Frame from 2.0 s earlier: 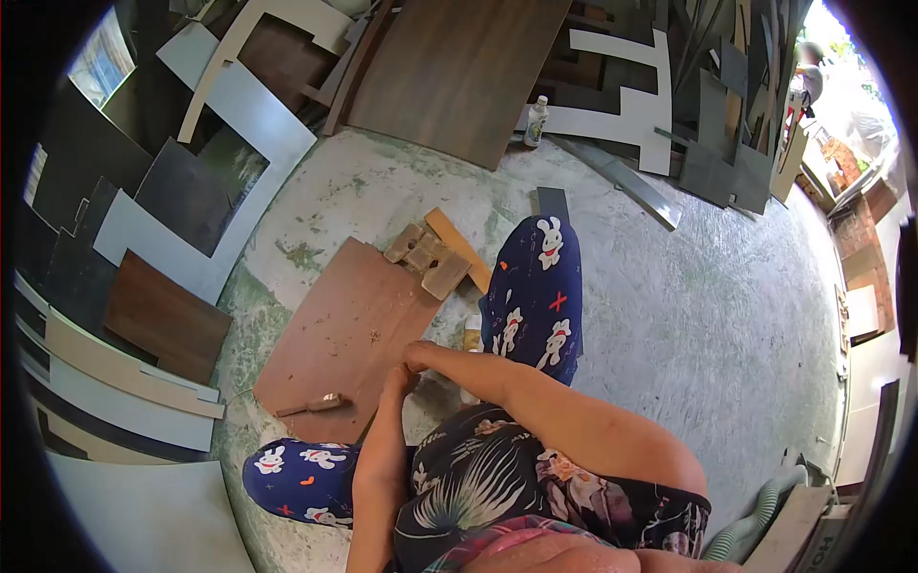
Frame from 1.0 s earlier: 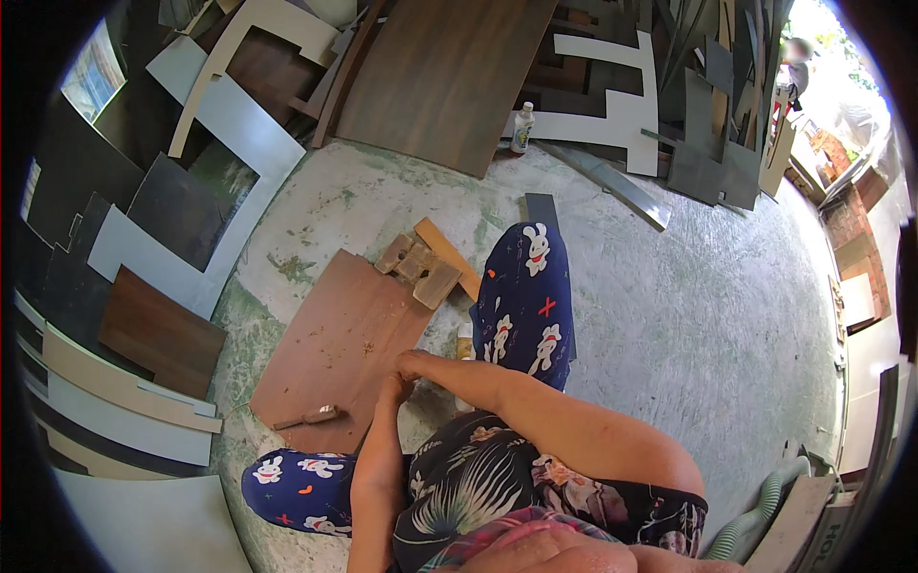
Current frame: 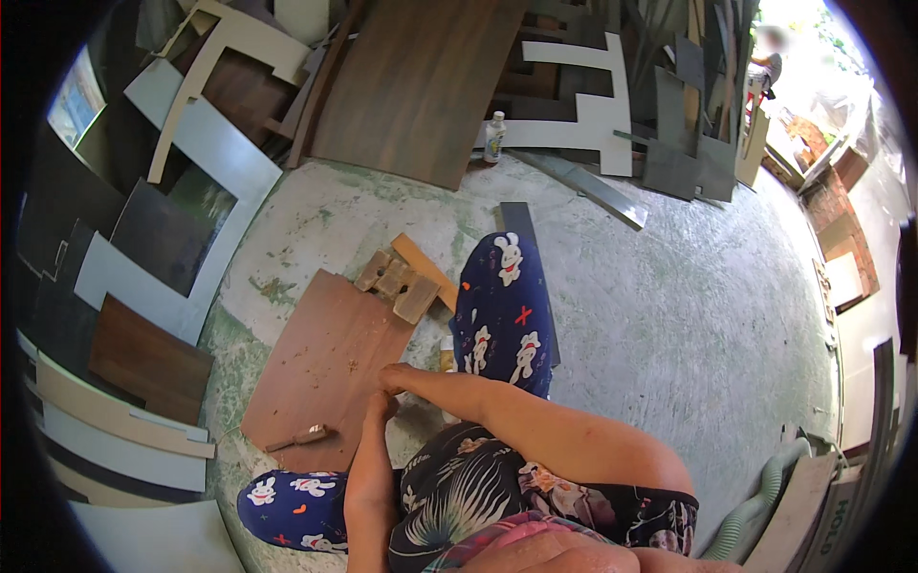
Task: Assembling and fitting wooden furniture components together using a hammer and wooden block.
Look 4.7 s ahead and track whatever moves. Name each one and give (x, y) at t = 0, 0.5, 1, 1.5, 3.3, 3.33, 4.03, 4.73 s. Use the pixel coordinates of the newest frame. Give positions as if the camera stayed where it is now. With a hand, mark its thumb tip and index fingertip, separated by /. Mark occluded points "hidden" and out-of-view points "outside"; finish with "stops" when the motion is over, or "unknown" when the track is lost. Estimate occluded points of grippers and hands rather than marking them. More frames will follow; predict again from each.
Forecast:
notched wooden workpiece: (396, 284) (396, 284) (396, 284) (388, 289) (348, 359) stops
long wooden striking block: (427, 271) (427, 271) (427, 271) (427, 271) (427, 271) (427, 271) (420, 278) (406, 278)
left hand: (392, 399)/(392, 393) (396, 400)/(393, 389) (394, 407)/(384, 402) (390, 405)/(383, 413) (355, 401)/(350, 402) (356, 401)/(352, 402) (356, 407)/(353, 410) (366, 400)/(361, 402)
right hand: (404, 387)/(403, 382) (415, 376)/(416, 372) (377, 382)/(381, 375) (416, 311)/(435, 311) (370, 330)/(374, 317) (370, 331)/(375, 317) (447, 308)/(458, 297) (411, 305)/(436, 301)

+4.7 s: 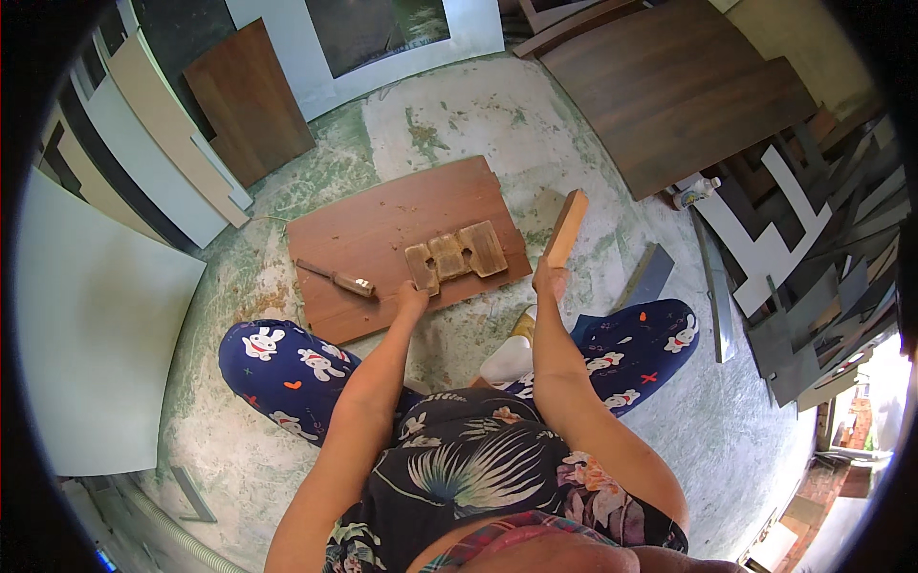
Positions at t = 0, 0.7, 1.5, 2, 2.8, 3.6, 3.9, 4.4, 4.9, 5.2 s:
notched wooden workpiece: (453, 256) (453, 255) (449, 255) (449, 255) (449, 255) (449, 255) (449, 255) (449, 255) (439, 251) (417, 248)
long wooden striking block: (562, 238) (591, 162) (492, 273) (486, 274) (484, 273) (473, 257) (469, 250) (490, 257) (491, 277) (478, 271)
chisel with metal-ringed handle: (340, 279) (340, 279) (340, 279) (349, 276) (329, 247) (330, 207) (337, 213) (379, 249) (403, 298) (381, 286)
left hand: (426, 292)/(418, 289) (439, 285)/(424, 288) (438, 286)/(428, 288) (392, 275)/(408, 290) (341, 277)/(325, 276) (346, 216)/(338, 192) (345, 211)/(347, 199) (399, 250)/(397, 238) (423, 290)/(421, 274) (398, 280)/(394, 262)
right hand: (537, 257)/(555, 271) (579, 191)/(569, 187) (505, 272)/(499, 283) (504, 276)/(505, 280) (492, 272)/(491, 277) (491, 289)/(490, 288) (485, 301)/(488, 294) (501, 287)/(497, 291) (490, 289)/(488, 293) (476, 283)/(475, 287)

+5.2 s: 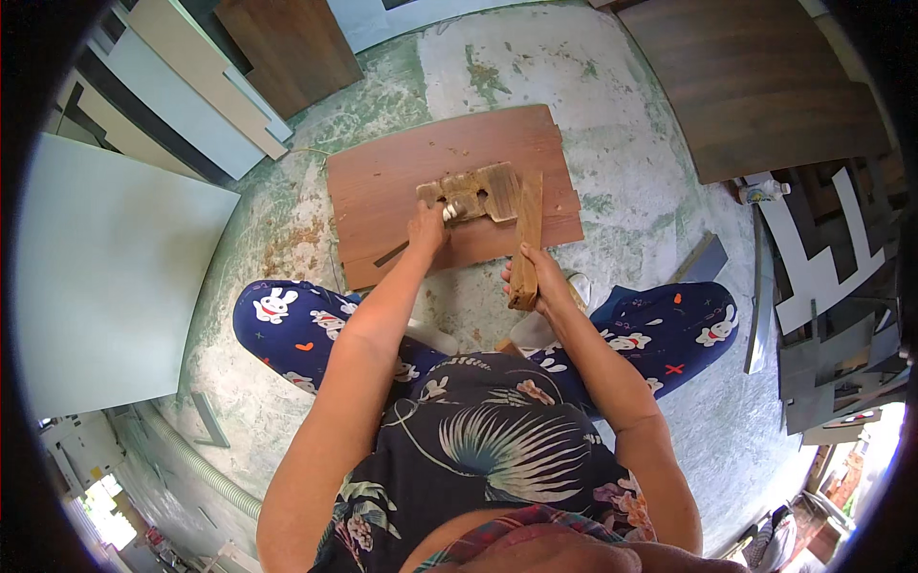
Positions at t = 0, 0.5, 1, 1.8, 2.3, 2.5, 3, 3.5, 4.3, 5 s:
long wooden striking block: (528, 239) (542, 211) (537, 207) (484, 145) (442, 152) (445, 167) (439, 167) (499, 121) (490, 160) (512, 140)
chisel with metal-ringed handle: (423, 231) (421, 154) (442, 164) (442, 160) (431, 160) (431, 167) (425, 168) (439, 162) (452, 160) (457, 159)
left hand: (442, 226)/(441, 208) (430, 145)/(417, 133) (451, 157)/(435, 149) (456, 149)/(435, 142) (442, 155)/(430, 144) (439, 154)/(428, 146) (431, 156)/(417, 152) (452, 150)/(434, 150) (470, 153)/(449, 145) (472, 154)/(451, 150)
right hand: (524, 245)/(522, 248) (535, 224)/(532, 223) (529, 226)/(530, 219) (509, 237)/(540, 174) (505, 219)/(499, 149) (508, 222)/(497, 159) (498, 217)/(491, 155) (541, 196)/(554, 134) (535, 228)/(544, 169) (550, 220)/(569, 157)

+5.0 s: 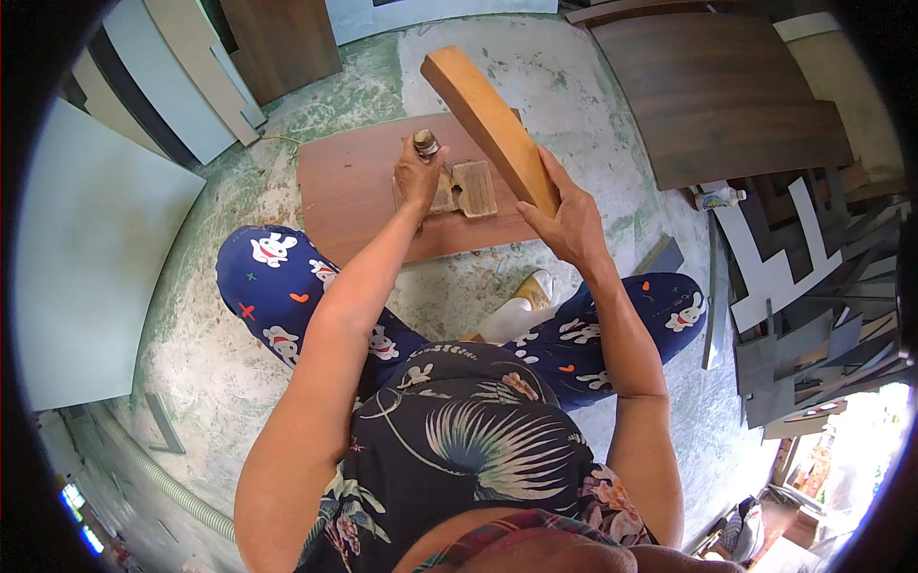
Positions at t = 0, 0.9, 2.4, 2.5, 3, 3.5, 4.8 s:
long wooden striking block: (493, 130) (482, 153) (553, 159) (541, 167) (537, 183) (540, 160) (520, 138)
chisel with metal-ringed handle: (430, 152) (431, 149) (482, 161) (483, 161) (484, 170) (416, 139) (422, 148)
left hand: (444, 148)/(424, 144) (446, 145)/(439, 131) (495, 165)/(492, 146) (496, 166)/(493, 147) (499, 175)/(499, 157) (431, 135)/(415, 127) (434, 143)/(420, 135)
right hand: (525, 207)/(546, 150) (522, 224)/(535, 166) (553, 243)/(586, 198) (546, 247)/(572, 201) (545, 252)/(570, 210) (547, 240)/(575, 198) (546, 214)/(564, 160)

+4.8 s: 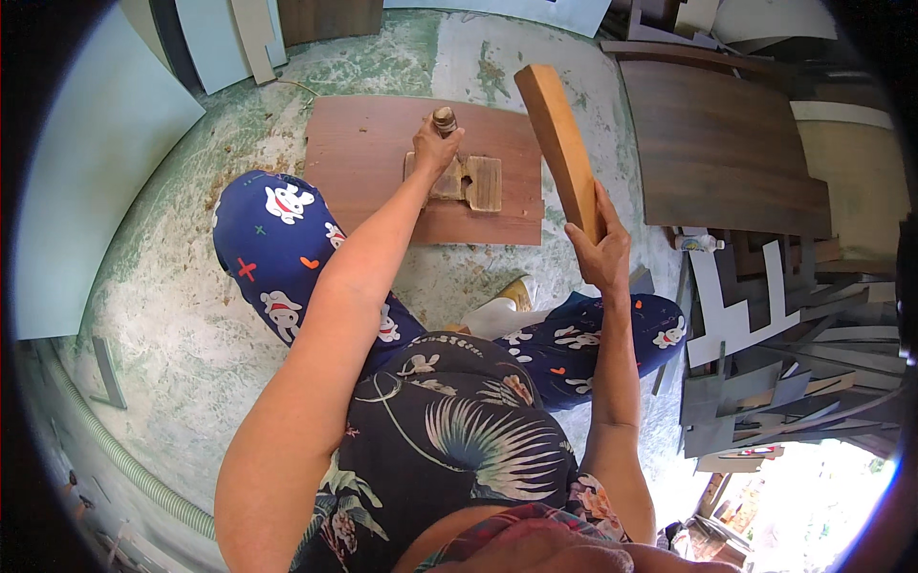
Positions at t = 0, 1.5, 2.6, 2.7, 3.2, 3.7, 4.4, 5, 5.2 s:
long wooden striking block: (562, 152) (581, 189) (580, 189) (579, 188) (551, 194) (546, 217) (624, 194) (588, 168) (554, 156)
chisel with metal-ringed handle: (448, 133) (516, 159) (509, 159) (503, 157) (500, 158) (496, 147) (436, 141) (426, 141) (427, 147)
left hand: (461, 132)/(448, 119) (528, 170)/(528, 150) (522, 167)/(521, 149) (519, 166)/(518, 148) (517, 168)/(515, 150) (506, 154)/(502, 135) (449, 135)/(437, 131) (435, 138)/(428, 134) (434, 142)/(426, 137)
right hand: (569, 226)/(596, 182) (560, 256)/(592, 225) (559, 255)/(590, 226) (558, 255)/(590, 225) (542, 260)/(574, 226) (540, 259)/(561, 236) (572, 248)/(594, 227) (542, 243)/(570, 214) (532, 233)/(560, 199)

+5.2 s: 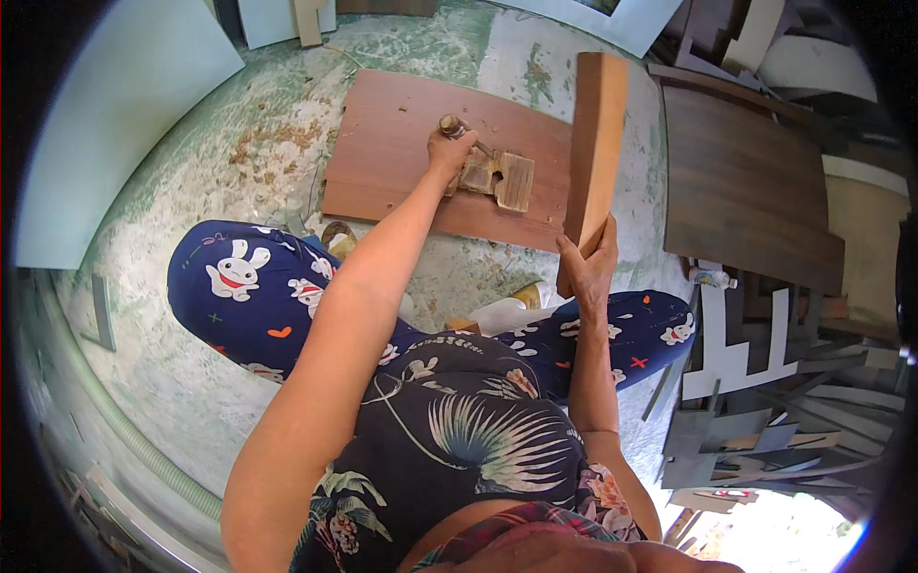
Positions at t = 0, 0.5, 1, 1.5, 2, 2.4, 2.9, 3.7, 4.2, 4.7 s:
long wooden striking block: (592, 165) (506, 92) (489, 125) (503, 141) (623, 180) (648, 206) (601, 218) (621, 209) (607, 210) (617, 200)
chisel with metal-ringed handle: (463, 136) (470, 131) (466, 135) (464, 130) (535, 164) (549, 167) (549, 167) (553, 164) (550, 168) (522, 122)
left hand: (471, 133)/(464, 126) (482, 132)/(474, 127) (482, 136)/(476, 130) (490, 138)/(482, 127) (548, 174)/(551, 155) (566, 178)/(568, 159) (566, 172)/(570, 165) (563, 166)/(569, 158) (561, 170)/(568, 164) (533, 123)/(530, 109)
right hand: (560, 237)/(591, 208) (546, 188)/(563, 110) (535, 188)/(542, 124) (546, 211)/(559, 156) (607, 242)/(638, 212) (612, 264)/(649, 243) (582, 268)/(620, 243) (584, 261)/(624, 234) (582, 261)/(624, 231) (589, 250)/(628, 223)

